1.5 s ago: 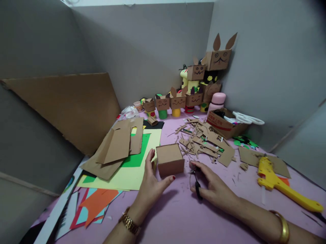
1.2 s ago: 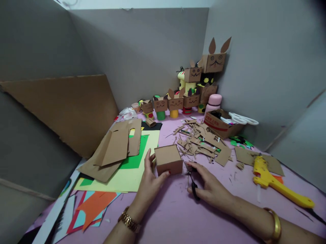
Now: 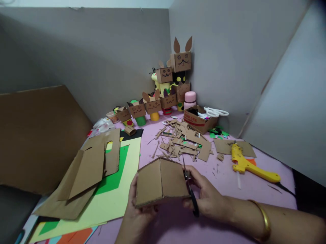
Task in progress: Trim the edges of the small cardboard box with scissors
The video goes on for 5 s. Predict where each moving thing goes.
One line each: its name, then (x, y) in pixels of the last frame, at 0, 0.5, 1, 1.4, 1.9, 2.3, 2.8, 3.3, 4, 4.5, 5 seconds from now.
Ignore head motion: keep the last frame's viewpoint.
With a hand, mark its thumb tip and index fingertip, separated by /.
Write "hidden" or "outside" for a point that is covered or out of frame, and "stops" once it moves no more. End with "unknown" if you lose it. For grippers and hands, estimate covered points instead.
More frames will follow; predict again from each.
small cardboard box: (161, 183) (172, 190) (168, 188) (169, 188) (168, 187) (161, 192) (170, 190) (168, 197) (158, 193) (158, 194) (162, 194)
black-handled scissors: (189, 186) (198, 189) (193, 200) (194, 202) (199, 182) (188, 184) (194, 179) (192, 187) (186, 179) (194, 177) (195, 183)
left hand: (154, 202)/(138, 173) (171, 216)/(143, 173) (168, 211)/(149, 176) (163, 211)/(149, 178) (169, 217)/(144, 178) (161, 217)/(135, 180) (166, 215)/(156, 177) (169, 218)/(152, 182) (155, 209)/(155, 211) (164, 206)/(142, 187) (142, 175)/(149, 170)
right hand: (183, 207)/(176, 172) (186, 207)/(188, 170) (188, 202)/(182, 184) (190, 202)/(183, 189) (183, 210)/(183, 165) (188, 215)/(175, 168) (188, 206)/(181, 165) (186, 212)/(177, 169) (180, 195)/(175, 177) (185, 208)/(180, 165) (184, 213)/(184, 169)

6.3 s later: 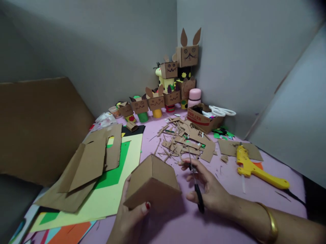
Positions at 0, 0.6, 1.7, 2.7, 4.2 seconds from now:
black-handled scissors: (195, 181) (184, 192) (187, 196) stops
left hand: (150, 198)/(138, 172) (139, 190)/(139, 174) (146, 196)/(140, 175) (145, 193)/(140, 174) (144, 198)/(137, 176)
right hand: (186, 200)/(182, 164) (183, 224)/(175, 195) (185, 225)/(191, 215) (184, 226)/(181, 204) (186, 221)/(194, 210)

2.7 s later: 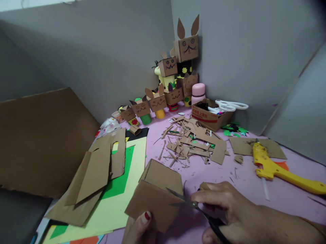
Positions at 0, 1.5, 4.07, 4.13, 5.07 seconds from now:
small cardboard box: (155, 196) (155, 196) hidden (166, 198) (172, 201)
right hand: outside/(193, 217) (200, 243)/(209, 225) (200, 226)/(199, 210) (202, 224)/(198, 208) (213, 215)/(209, 219)

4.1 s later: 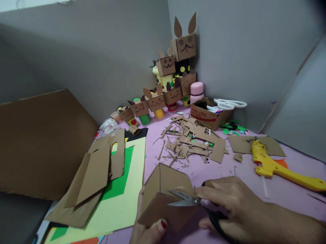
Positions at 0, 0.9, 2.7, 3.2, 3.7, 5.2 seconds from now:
small cardboard box: (166, 199) (171, 201) hidden (171, 197) (171, 197) (151, 190)
black-handled scissors: (200, 203) (202, 207) (202, 206) (203, 196) (202, 201) (205, 181)
left hand: (161, 217)/(163, 185) (168, 218)/(166, 185) unknown
right hand: (202, 224)/(198, 208) (213, 215)/(209, 218) (204, 239)/(213, 222) (202, 234)/(203, 200) (199, 223)/(214, 217) (194, 206)/(198, 191)

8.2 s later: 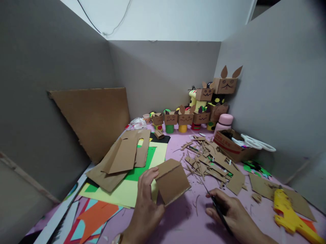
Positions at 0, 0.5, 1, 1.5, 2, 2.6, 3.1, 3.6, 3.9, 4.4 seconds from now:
small cardboard box: (172, 182) (180, 193) (177, 188) (179, 200) (181, 203) (185, 205) (184, 205) (184, 205) (183, 206) (186, 206)
black-handled scissors: (213, 201) (213, 201) (215, 201) (216, 218) (215, 224) (217, 228) (220, 228) (218, 225) (217, 226) (220, 227)
left hand: (159, 196)/(160, 175) (163, 208)/(172, 221) (177, 202)/(162, 172) (178, 209)/(170, 175) (181, 214)/(173, 177) (185, 215)/(175, 180) (185, 217)/(175, 180) (184, 217)/(175, 179) (183, 215)/(174, 179) (188, 218)/(176, 180)
right hand: (205, 209)/(207, 204) (205, 210)/(207, 205) (207, 214)/(206, 201) outside/(205, 215) outside/(205, 219) outside/(208, 225) outside/(216, 235) outside/(217, 233) outside/(214, 227) outside/(226, 238)

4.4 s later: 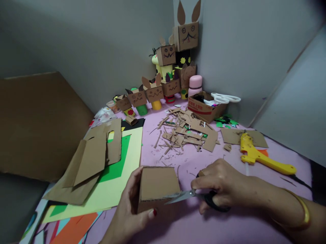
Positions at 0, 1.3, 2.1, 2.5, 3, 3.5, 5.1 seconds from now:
small cardboard box: (159, 193) (159, 191) (165, 193) (165, 194) (163, 192) (156, 182) (170, 193)
black-handled scissors: (196, 194) (192, 191) (194, 198) (195, 199) (196, 188) (190, 178) (186, 174)
left hand: (159, 208)/(148, 169) (158, 206)/(146, 169) (166, 210)/(150, 171) (168, 215)/(153, 172) (165, 211)/(149, 171) (154, 194)/(153, 186) (177, 214)/(151, 170)
right hand: (196, 213)/(202, 200) (198, 210)/(181, 186) (196, 207)/(192, 195) (195, 212)/(194, 197) (192, 205)/(190, 191) (184, 192)/(178, 185) (187, 187)/(170, 177)

